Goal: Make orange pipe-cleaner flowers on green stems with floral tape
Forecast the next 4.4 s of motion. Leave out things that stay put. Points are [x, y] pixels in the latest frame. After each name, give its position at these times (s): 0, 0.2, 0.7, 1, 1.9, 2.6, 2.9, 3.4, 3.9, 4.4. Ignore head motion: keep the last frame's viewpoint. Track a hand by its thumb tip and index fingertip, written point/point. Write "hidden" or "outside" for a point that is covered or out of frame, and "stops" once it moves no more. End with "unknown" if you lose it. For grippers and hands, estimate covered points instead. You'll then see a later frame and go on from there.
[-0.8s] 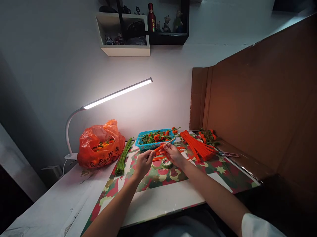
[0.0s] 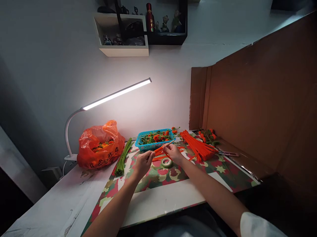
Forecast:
orange pipe cleaner: [158, 150] [157, 151] [158, 153] [159, 153] [158, 152] [159, 152] [158, 152] [159, 154] [160, 156] [159, 153]
thin pale stick: [167, 144] [166, 144] [163, 149] [163, 149] [162, 147] [163, 148] [163, 150] [165, 156] [164, 157] [162, 153]
left hand: [154, 153]/[153, 159] [154, 153]/[153, 160] [157, 156]/[157, 161] [157, 154]/[155, 161] [156, 152]/[158, 154] [158, 154]/[158, 154] [157, 153]/[158, 152] [158, 155]/[158, 157] [159, 158]/[158, 162] [157, 154]/[156, 159]
right hand: [162, 147]/[162, 148] [162, 147]/[162, 149] [157, 154]/[156, 156] [158, 154]/[157, 154] [157, 154]/[160, 155] [160, 154]/[163, 158] [160, 154]/[160, 157] [160, 152]/[161, 153] [161, 152]/[163, 154] [160, 152]/[162, 156]

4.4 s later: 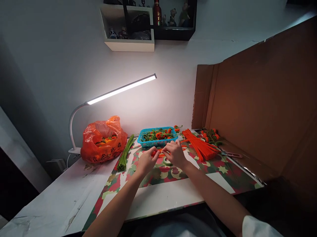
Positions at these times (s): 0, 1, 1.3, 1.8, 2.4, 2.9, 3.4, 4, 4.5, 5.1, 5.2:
orange pipe cleaner: [161, 151] [160, 157] [161, 151] [159, 151] [159, 149] [162, 158] [161, 154] [159, 152] stops
thin pale stick: [164, 150] [163, 157] [164, 150] [162, 149] [163, 144] [167, 160] [165, 153] [162, 150] stops
left hand: [159, 152]/[158, 156] [159, 159]/[156, 163] [159, 153]/[157, 158] [158, 150]/[157, 155] [158, 148]/[157, 152] [161, 160]/[159, 163] [160, 158]/[158, 160] [157, 151]/[154, 156] stops
right hand: [162, 150]/[164, 153] [161, 158]/[163, 159] [162, 149]/[163, 153] [161, 149]/[159, 152] [161, 150]/[159, 149] [162, 159]/[165, 158] [161, 153]/[167, 155] [160, 152]/[160, 156] stops

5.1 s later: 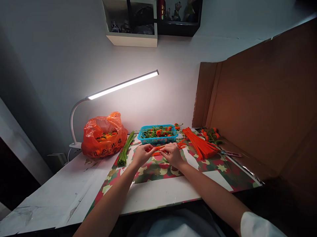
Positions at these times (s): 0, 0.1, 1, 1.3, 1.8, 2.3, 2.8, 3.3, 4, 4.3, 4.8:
thin pale stick: [161, 147] [161, 147] [162, 147] [161, 147] [161, 147] [164, 149] [162, 153] stops
left hand: [157, 148]/[154, 153] [156, 148]/[153, 153] [155, 148]/[153, 154] [155, 148]/[153, 154] [155, 148]/[153, 154] [157, 149]/[153, 155] [156, 154]/[152, 158] stops

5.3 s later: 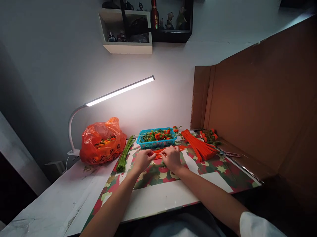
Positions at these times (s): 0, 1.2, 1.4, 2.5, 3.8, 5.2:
left hand: [154, 154]/[152, 159] [156, 157]/[152, 162] [156, 154]/[153, 159] [157, 154]/[153, 159] [158, 156]/[154, 162] [158, 150]/[158, 154]

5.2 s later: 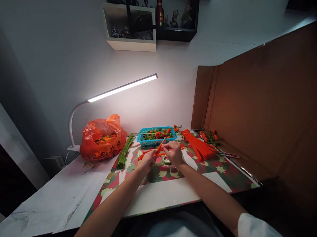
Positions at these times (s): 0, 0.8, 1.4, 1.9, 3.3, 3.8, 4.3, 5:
orange pipe cleaner: [159, 149] [159, 154] [158, 148] [160, 152] [162, 150] [162, 152] [162, 152] [164, 158]
thin pale stick: [162, 144] [163, 153] [162, 143] [164, 151] [165, 146] [165, 148] [166, 148] [168, 157]
left hand: [158, 149]/[158, 153] [156, 156]/[152, 160] [156, 149]/[156, 153] [156, 152]/[152, 157] [160, 153]/[160, 157] [160, 154]/[161, 158] [162, 154]/[160, 159] [161, 160]/[160, 164]
right hand: [162, 146]/[162, 148] [163, 150]/[165, 153] [162, 146]/[162, 148] [165, 153]/[166, 153] [165, 149]/[169, 151] [166, 150]/[171, 152] [166, 150]/[169, 152] [169, 156]/[169, 156]

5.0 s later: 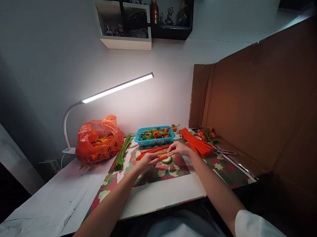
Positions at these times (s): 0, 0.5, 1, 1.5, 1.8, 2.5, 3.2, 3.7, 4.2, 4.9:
orange pipe cleaner: [162, 157] [161, 154] [159, 149] [159, 150] [161, 150] [162, 158] [160, 154] [159, 148] [161, 155] [161, 147]
thin pale stick: [166, 156] [165, 152] [162, 144] [163, 146] [164, 146] [166, 157] [163, 153] [162, 144] [165, 153] [164, 143]
left hand: [160, 159]/[159, 164] [158, 157]/[157, 162] [158, 152]/[155, 156] [158, 153]/[157, 156] [158, 155]/[158, 157] [158, 162]/[156, 167] [157, 159]/[156, 164] [156, 154]/[154, 158] [156, 160]/[153, 164] [158, 155]/[155, 158]
right hand: [167, 156]/[168, 155] [165, 149]/[166, 151] [162, 145]/[163, 147] [164, 148]/[165, 149] [165, 149]/[165, 150] [164, 148]/[169, 151] [161, 148]/[165, 151] [165, 143]/[168, 147] [162, 149]/[168, 150] [166, 143]/[168, 146]

